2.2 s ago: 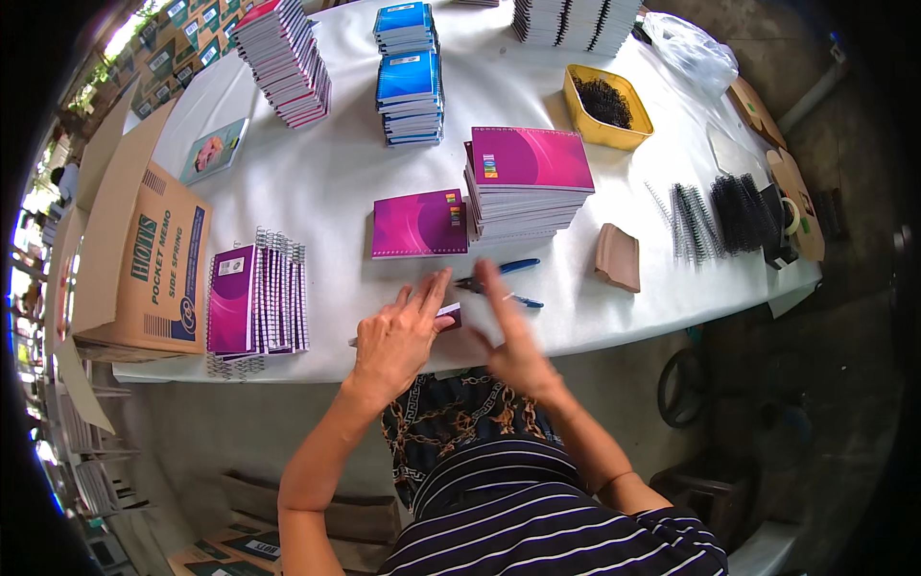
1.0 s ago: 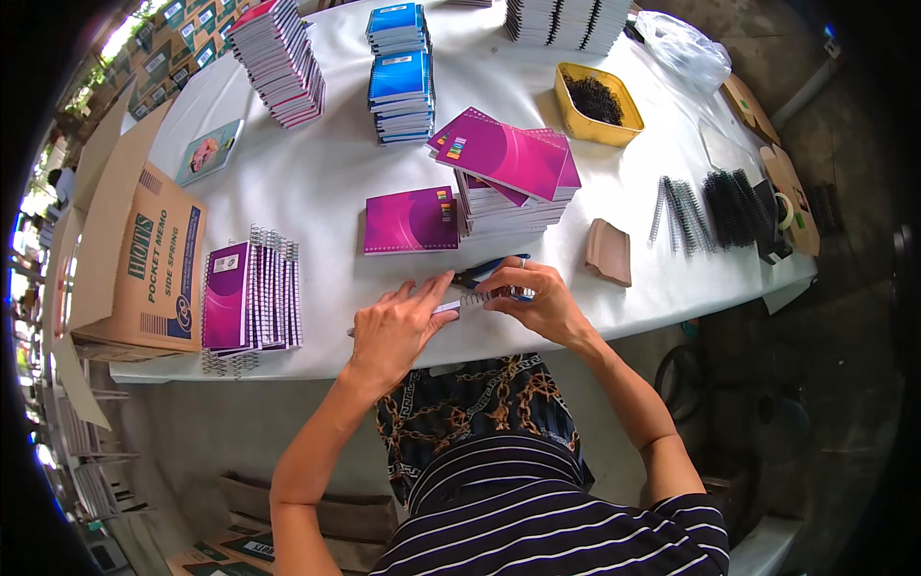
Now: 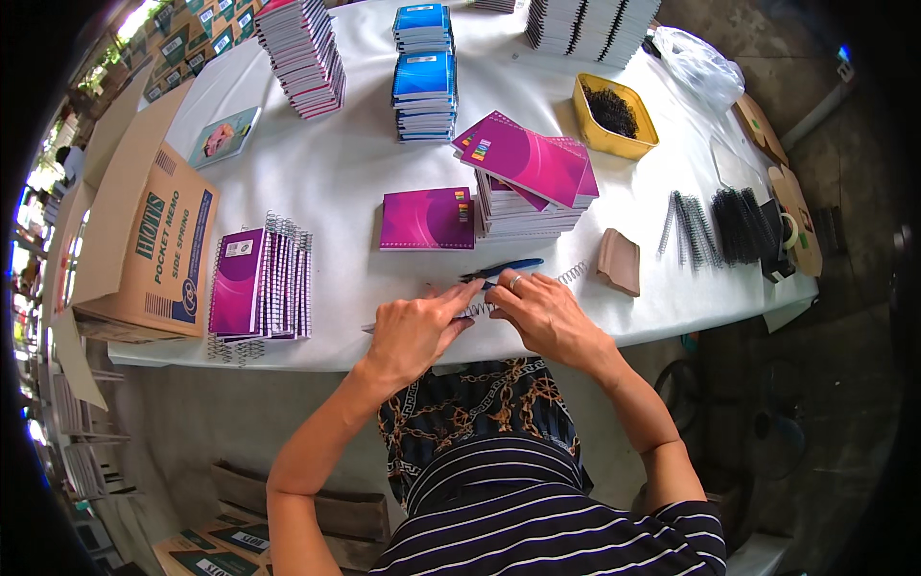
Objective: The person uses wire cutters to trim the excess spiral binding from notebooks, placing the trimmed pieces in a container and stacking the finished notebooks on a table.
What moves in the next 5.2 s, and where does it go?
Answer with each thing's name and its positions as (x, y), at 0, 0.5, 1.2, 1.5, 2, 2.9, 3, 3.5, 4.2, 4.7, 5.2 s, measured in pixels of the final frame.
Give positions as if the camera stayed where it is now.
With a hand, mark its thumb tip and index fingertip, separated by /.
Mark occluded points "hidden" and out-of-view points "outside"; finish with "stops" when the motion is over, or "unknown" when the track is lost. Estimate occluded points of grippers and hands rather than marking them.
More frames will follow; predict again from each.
blue-handled wire cutters: (498, 275) (498, 275) (498, 275) (498, 275) (498, 275) (498, 275) (498, 275) (498, 275) (498, 275) (450, 339) (455, 324)
brown rubbing pad: (619, 262) (617, 257) (487, 309) (477, 299) (473, 281) (426, 293) (418, 298) (395, 297) (603, 265) stops
magenta pocket notebook: (420, 318) (417, 336) (413, 328) (394, 318) (384, 308) (406, 316) (406, 317) (409, 315) (393, 299) (399, 293) (380, 295)
black spiral coil: (530, 292) (509, 336) (510, 336) (487, 327) (482, 305) (447, 316) (439, 320) (425, 313) (392, 292) (417, 288) (394, 287)
left hand: (465, 323)/(480, 282) (466, 357)/(472, 323) (434, 340)/(440, 291) (430, 329)/(424, 286) (425, 327)/(415, 294) (406, 324)/(351, 246) (407, 324)/(351, 247) (405, 323)/(343, 251) (385, 321)/(377, 277) (425, 319)/(397, 277) (398, 324)/(370, 275)
right hand: (495, 314)/(498, 298) (617, 288)/(612, 259) (516, 308)/(487, 302) (505, 304)/(479, 296) (500, 289)/(472, 284) (467, 288)/(439, 290) (451, 295)/(437, 291) (423, 299)/(412, 293) (597, 293)/(606, 256) (469, 352)/(461, 315) (472, 321)/(460, 315)

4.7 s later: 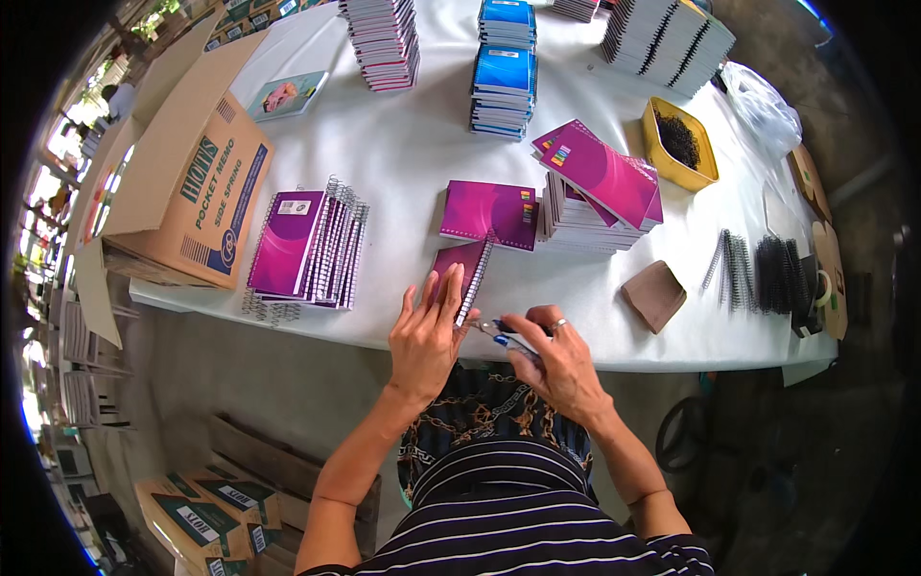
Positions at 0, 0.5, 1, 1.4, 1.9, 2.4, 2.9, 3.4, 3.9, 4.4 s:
blue-handled wire cutters: (504, 336) (508, 322) (565, 290) stops
magenta pocket notebook: (456, 279) (441, 279) (290, 230) (285, 236) stops
magenta pocket notebook: (489, 213) (489, 213) (490, 209) (486, 233) (489, 307) (470, 308) (472, 309) (473, 306) stops
black spiral coil: (476, 278) (458, 273) (313, 229) stops
black spiral coil: hidden hidden hidden hidden hidden (709, 261) (717, 249) (738, 250) (566, 306) (569, 309)
left hand: (477, 311)/(458, 263) (453, 311)/(436, 257) (341, 302)/(315, 227) (494, 321)/(474, 266) (467, 315)/(459, 257) (514, 314)/(533, 273) (508, 315)/(526, 273) (513, 313)/(526, 265) (521, 310)/(532, 263) (523, 313)/(542, 272)
right hand: (514, 351)/(514, 313) (526, 321)/(513, 313) (499, 259)/(498, 229) (500, 240)/(505, 233) (495, 319)/(510, 299) (707, 241)/(711, 241) (707, 242)/(722, 236) (729, 244)/(728, 229) (551, 312)/(546, 295) (545, 315)/(552, 296)

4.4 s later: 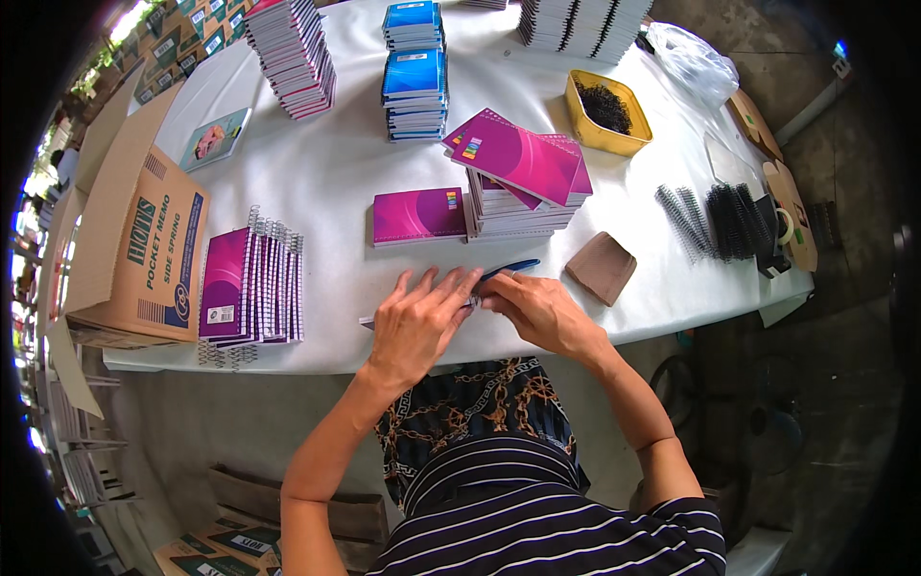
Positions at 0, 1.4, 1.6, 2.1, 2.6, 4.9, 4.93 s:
blue-handled wire cutters: (501, 276) (501, 276) (501, 276) (501, 276) (501, 276) (496, 280) (484, 289)
brown rubbing pad: (602, 268) (602, 259) (612, 260) (479, 317) (459, 296) (604, 269) (604, 269)
magenta pocket notebook: (417, 314) (417, 324) (406, 328) (389, 334) (400, 317) (387, 290) (387, 290)
black spiral coil: (511, 301) (519, 314) (490, 340) (487, 333) (465, 316) (405, 286) (405, 285)
left hand: (466, 314)/(476, 269) (465, 340)/(485, 297) (453, 351)/(478, 308) (429, 344)/(432, 276) (428, 332)/(420, 265) (408, 316)/(383, 275) (409, 315)/(383, 275)
right hand: (488, 311)/(490, 291) (594, 286)/(604, 259) (618, 302)/(606, 253) (515, 317)/(485, 303) (490, 302)/(469, 291) (490, 305)/(481, 276) (486, 312)/(477, 282)

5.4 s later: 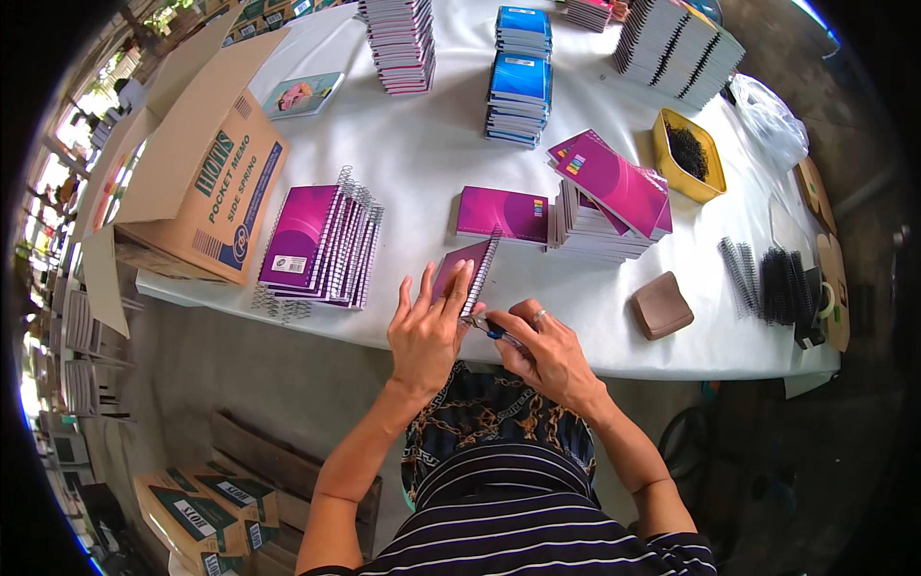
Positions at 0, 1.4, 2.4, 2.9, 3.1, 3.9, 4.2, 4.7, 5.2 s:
blue-handled wire cutters: (497, 330) (540, 286) (544, 293) stops
magenta pocket notebook: (462, 278) (308, 190) (291, 233) stops
magenta pocket notebook: (504, 215) (504, 215) (504, 212) (484, 282) (496, 299) (470, 320) stops
black spiral coil: (482, 272) (328, 193) (322, 230) stops
black spiral coil: hidden hidden hidden hidden hidden (736, 269) (733, 270) (621, 315) (560, 321)
left hand: (479, 309)/(468, 260) (325, 242)/(311, 185) (284, 221)/(264, 180) (498, 303)/(487, 251) (476, 328)/(490, 278) (516, 332)/(525, 282) (512, 332)/(517, 280) (518, 332)/(529, 278) (517, 329)/(527, 276)
right hand: (498, 346)/(494, 316) (536, 294)/(534, 270) (485, 240)/(480, 197) (513, 244)/(513, 235) (531, 300)/(561, 247) (728, 257)/(738, 254) (728, 255)/(734, 254) (606, 316)/(601, 297) (540, 329)/(538, 313)

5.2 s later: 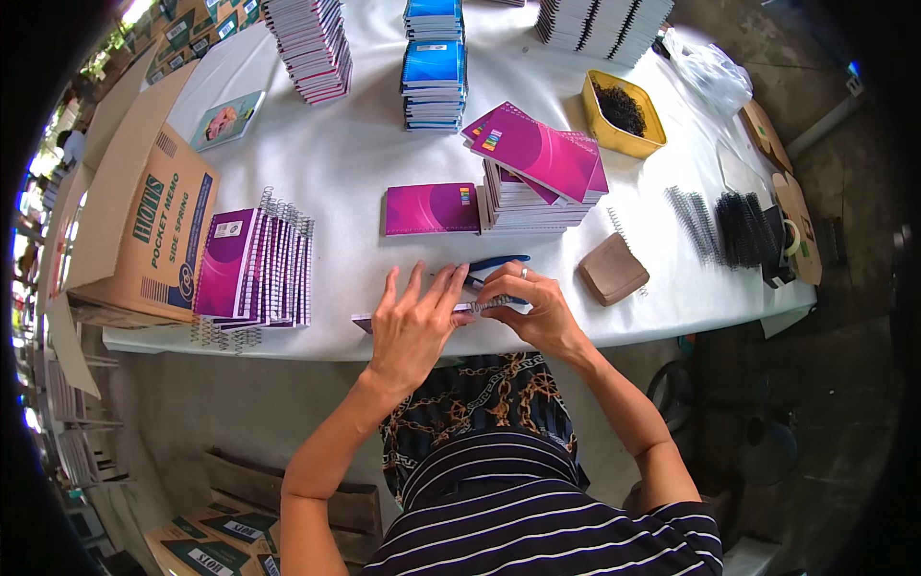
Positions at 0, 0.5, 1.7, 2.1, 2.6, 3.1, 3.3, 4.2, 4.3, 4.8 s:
brown rubbing pad: (613, 269) (613, 269) (473, 304) (462, 276) (437, 258) (414, 267) (409, 262) (496, 276) (573, 275) (592, 272)
magenta pocket notebook: (412, 317) (412, 321) (390, 328) (401, 301) (401, 292) (392, 284) (398, 282) (404, 288) (400, 286) (396, 274)
black spiral coil: (504, 304) (527, 309) (498, 321) (479, 298) (460, 284) (432, 282) (431, 279) (407, 284) (401, 278) (406, 275)
left hand: (463, 319)/(463, 264) (468, 324)/(474, 274) (431, 335)/(427, 276) (416, 314)/(407, 268) (405, 302)/(396, 245) (396, 293)/(337, 216) (390, 287)/(340, 223) (381, 297)/(378, 246) (376, 297)/(384, 258) (408, 310)/(382, 263)
right hand: (485, 315)/(479, 299) (492, 319)/(496, 300) (498, 308)/(469, 300) (479, 276)/(458, 274) (471, 238)/(435, 250) (422, 264)/(421, 261) (427, 251)/(417, 250) (528, 303)/(500, 267) (583, 308)/(579, 271) (486, 290)/(474, 258)

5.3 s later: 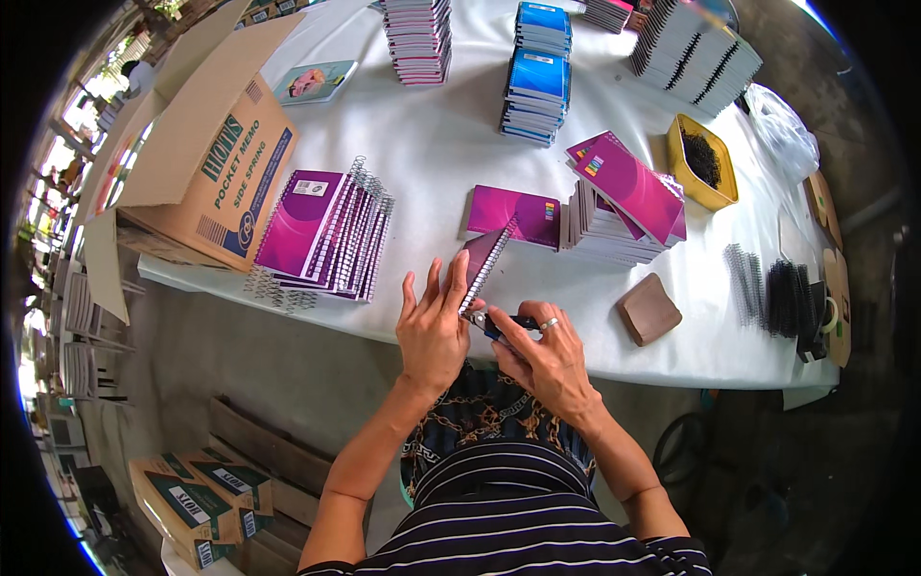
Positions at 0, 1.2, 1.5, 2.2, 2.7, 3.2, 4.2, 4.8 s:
blue-handled wire cutters: (504, 325) (561, 291) stops
magenta pocket notebook: (481, 268) (303, 220) stops
magenta pocket notebook: (515, 216) (514, 215) (495, 260) (498, 308) (490, 310) (488, 311) (491, 312) (477, 327)
black spiral coil: (488, 266) (335, 218) stops
black spiral coil: hidden hidden hidden hidden (734, 279) (579, 314) (595, 324) (566, 361)
left hand: (454, 310)/(463, 251) (411, 322)/(403, 258) (529, 314)/(507, 254) (538, 334)/(542, 262) (530, 326)/(542, 275) (530, 327)/(544, 274) (535, 328)/(552, 283) (514, 361)/(537, 322)
right hand: (500, 349)/(493, 309) (511, 248)/(502, 230) (529, 242)/(536, 233) (509, 328)/(519, 308) (727, 269)/(732, 267) (579, 322)/(578, 305) (561, 329)/(562, 309) (635, 344)/(651, 314)

